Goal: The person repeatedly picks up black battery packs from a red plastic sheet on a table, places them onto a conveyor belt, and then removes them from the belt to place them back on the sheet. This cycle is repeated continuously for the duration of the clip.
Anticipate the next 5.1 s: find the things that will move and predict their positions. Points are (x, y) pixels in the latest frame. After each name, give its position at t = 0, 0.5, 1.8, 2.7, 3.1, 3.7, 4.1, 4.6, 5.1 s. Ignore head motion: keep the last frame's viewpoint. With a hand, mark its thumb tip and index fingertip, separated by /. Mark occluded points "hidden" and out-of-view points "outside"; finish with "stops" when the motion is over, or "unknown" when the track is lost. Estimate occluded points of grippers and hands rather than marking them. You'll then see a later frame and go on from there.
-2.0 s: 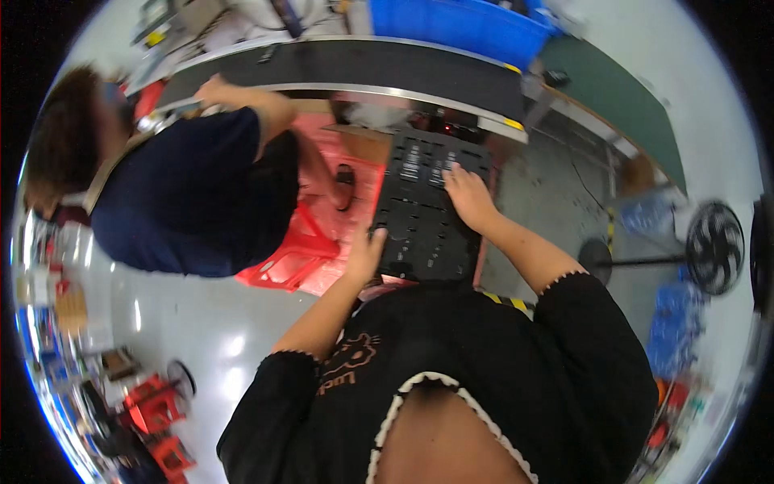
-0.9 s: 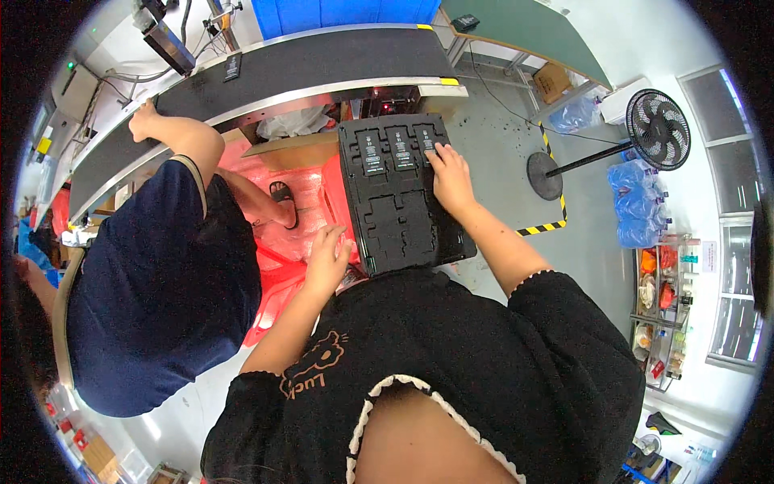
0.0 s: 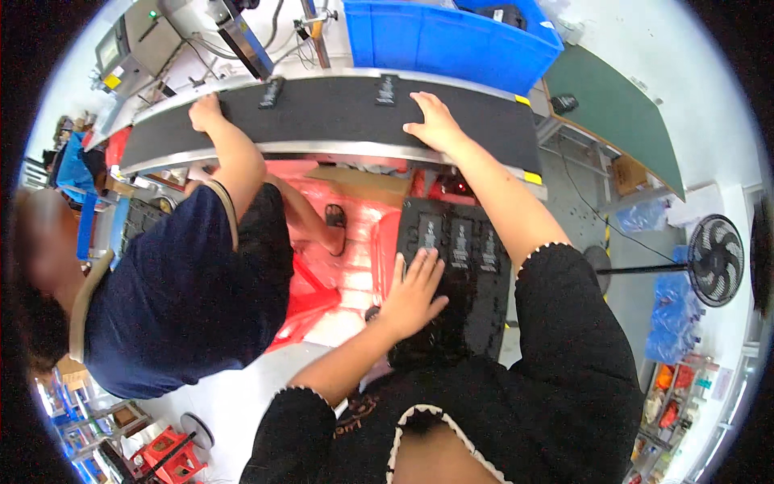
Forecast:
black battery pack: (387, 90) (437, 98) (451, 326) stops
black battery pack: (272, 92) (272, 92) (436, 332) (416, 308) (413, 322) stops
black battery pack: hidden (257, 90) (257, 90) (257, 90) (420, 95) (473, 103) (502, 239) (484, 321) (483, 323)
black plastic tray: hidden (351, 200) (351, 200) (351, 200) (351, 200) (391, 123) (392, 154) (409, 236) (408, 264)
left hand: (444, 301)/(438, 263) (368, 171)/(365, 140) (419, 342)/(441, 288) (414, 340)/(423, 304) (414, 339)/(403, 299) (340, 167)/(346, 174) (334, 173)/(344, 170) (328, 225)/(346, 222) (325, 242)/(339, 241)
right hand: (404, 129)/(412, 95) (432, 95)/(432, 75) (447, 316)/(449, 296) (489, 247)/(499, 224) (421, 115)/(425, 75) (471, 123)/(466, 88) (498, 249)/(501, 196) (482, 347)/(475, 326) (465, 345)/(467, 326)

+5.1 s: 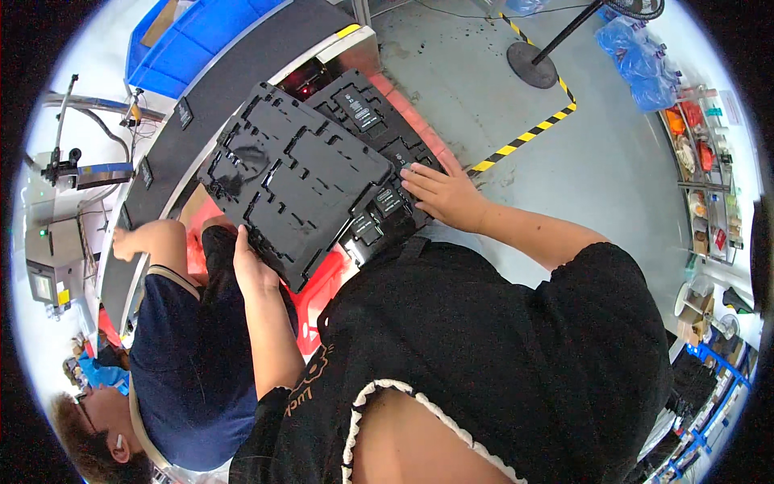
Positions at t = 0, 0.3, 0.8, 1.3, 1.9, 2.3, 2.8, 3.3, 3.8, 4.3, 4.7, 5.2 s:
black plastic tray: (296, 181) (321, 177) (359, 171) (358, 164) stops
black battery pack: (184, 113) (184, 113) (184, 113) (184, 113) (293, 0) (280, 27) (323, 123) (329, 128) stops
black battery pack: (145, 173) (145, 173) (145, 173) (145, 173) (230, 57) (249, 83) (287, 133) (297, 149) stops
black battery pack: hidden (132, 196) (132, 196) (132, 196) (132, 196) (132, 196) (132, 196) (132, 196) (288, 21) (340, 94) (355, 109) (356, 108)
black battery pack: hidden hidden hidden (131, 215) (131, 215) (131, 215) (131, 215) (131, 215) (208, 104) (245, 69) (275, 117) (383, 243)
black battery pack: hidden hidden hidden hidden hidden hidden (151, 147) (151, 147) (151, 147) (151, 147) (151, 147) (202, 88)
left hand: (240, 225)/(253, 215) (254, 218)/(267, 209) (320, 202)/(322, 194) (336, 215)/(325, 203) (234, 75)/(221, 42) (263, 56)/(236, 37) (310, 175)/(288, 124) (326, 177)/(305, 147) (205, 116)/(198, 80) (237, 79)/(222, 48) (266, 116)/(253, 67) (372, 261)/(351, 216)
right hand: (422, 202)/(405, 184) (415, 185)/(405, 166) (403, 138)/(410, 125) (408, 138)/(434, 139) (310, 12)/outside (321, 21)/(308, 12) (354, 145)/(328, 129) (329, 95)/(306, 90) (292, 9)/outside (362, 112)/(337, 102) (380, 138)/(355, 119) (357, 99)/(338, 80)

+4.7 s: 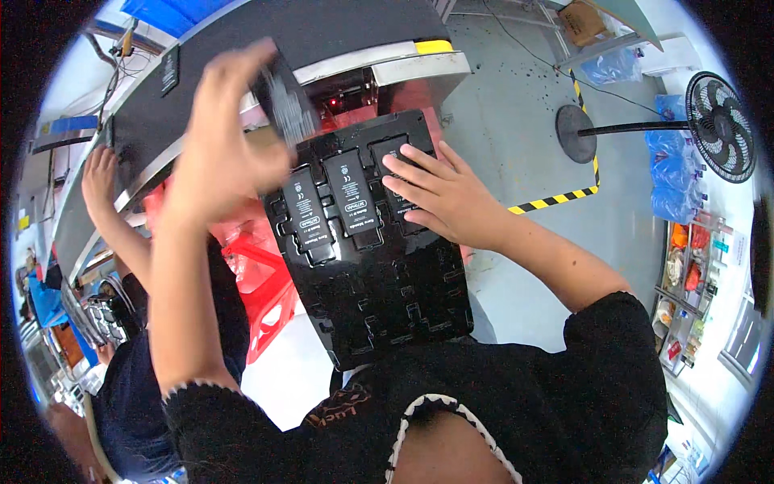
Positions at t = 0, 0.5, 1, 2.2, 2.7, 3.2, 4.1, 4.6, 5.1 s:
black battery pack: (285, 103) (363, 304) (365, 302) (345, 293) (346, 307) (346, 307) (346, 307) (346, 307) hidden
black battery pack: (169, 70) (228, 32) (273, 12) (389, 286) (391, 288) (392, 290) (392, 290) (392, 290) hidden
black battery pack: hidden hidden (105, 222) (105, 222) (105, 222) (105, 222) (447, 316) (437, 324) hidden
black plastic tray: (82, 315) (82, 315) (82, 315) (82, 315) (82, 315) (82, 315) (208, 136) (248, 303) (364, 282)
left hand: (269, 143)/(271, 54) (351, 349)/(343, 298) (375, 331)/(347, 297) (382, 316)/(373, 282) (380, 301)/(366, 272) (226, 237)/(237, 227) (181, 175)/(195, 156) (201, 283)/(221, 265) (311, 245)/(306, 226)
right hand: (411, 218)/(390, 181) (409, 166)/(395, 128) (299, 11)/outside (407, 315)/(393, 283) (381, 270)/(379, 264) (285, 78)/(267, 20) (436, 255)/(423, 235) (438, 289)/(430, 258) (440, 219)/(455, 196)

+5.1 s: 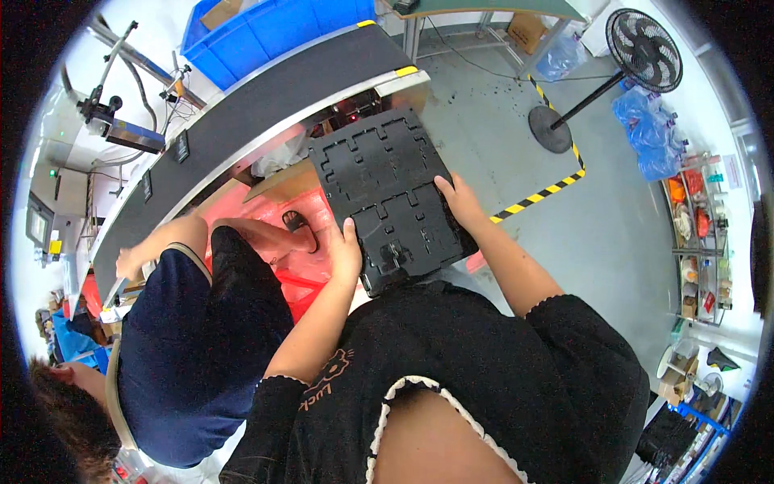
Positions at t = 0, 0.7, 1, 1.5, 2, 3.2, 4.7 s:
black battery pack: (181, 146) (181, 146) (181, 146) (181, 146) (284, 58) (365, 144) (372, 159)
black battery pack: (148, 185) (148, 185) (148, 185) (148, 185) (148, 185) (351, 184) (344, 174)
black battery pack: hidden hidden hidden (150, 166) (150, 166) (150, 166) (402, 144)
left hand: (347, 218)/(341, 211) (359, 225)/(339, 221) (350, 232)/(330, 233) (363, 233)/(347, 234) (263, 114)/(227, 99) (360, 213)/(349, 166) (421, 191)/(409, 155)
right hand: (436, 176)/(445, 168) (439, 175)/(443, 176) (437, 187)/(437, 187) (341, 75)/(337, 64) (317, 52)/(302, 37) (380, 161)/(369, 148) (409, 141)/(398, 128)

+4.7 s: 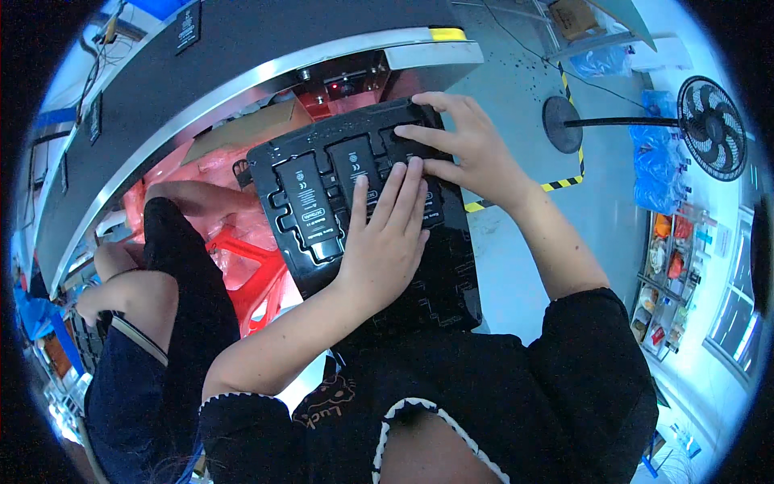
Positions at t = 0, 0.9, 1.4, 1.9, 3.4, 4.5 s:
black battery pack: (415, 175) (408, 155) (408, 155) (408, 155) (408, 155) hidden
black battery pack: (189, 27) outside (403, 223) (394, 287) (396, 287) hidden
black battery pack: (94, 119) (147, 59) (218, 170) (356, 319) (353, 307) hidden
black battery pack: (64, 173) (64, 173) (64, 173) (64, 173) (439, 255) hidden
black plastic tray: hidden (59, 233) (59, 233) (59, 233) (59, 233) (348, 234)
left hand: (420, 237)/(418, 182) (166, 70)/(154, 27) unknown
right hand: (424, 159)/(412, 133) outside (434, 254)/(386, 185) (419, 315)/(399, 292) (447, 201)/(424, 177) (463, 195)/(462, 162)

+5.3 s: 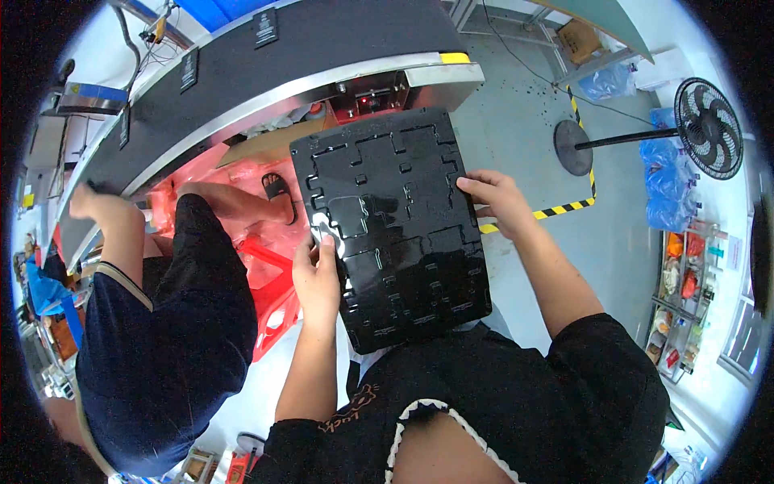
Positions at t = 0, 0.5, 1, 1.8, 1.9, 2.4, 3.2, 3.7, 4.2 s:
black battery pack: (265, 27) (321, 6) (365, 51) (383, 175) stops
black battery pack: (190, 69) (190, 69) (277, 31) (341, 194) (340, 190) stops
black battery pack: (125, 126) (125, 126) (125, 126) (125, 126) (125, 126) (307, 22) (425, 166) stops
black battery pack: hidden (106, 143) (106, 143) (106, 143) (106, 143) (106, 143) (249, 48) (324, 65) (372, 286)
left hand: (327, 241)/(322, 233) (239, 73)/(230, 37) (274, 45)/outside (347, 221)/(341, 183) (344, 216)/(343, 184) (191, 72)/(175, 40) (243, 68)/(253, 23) (304, 94)/(309, 31) (364, 325)/(373, 279)
right hand: (459, 181)/(458, 181) (344, 15)/outside (385, 72)/(351, 14) (392, 146)/(376, 132) (365, 92)/(350, 77) (325, 27)/outside (445, 208)/(423, 174) (435, 209)/(432, 163) (439, 194)/(435, 147)

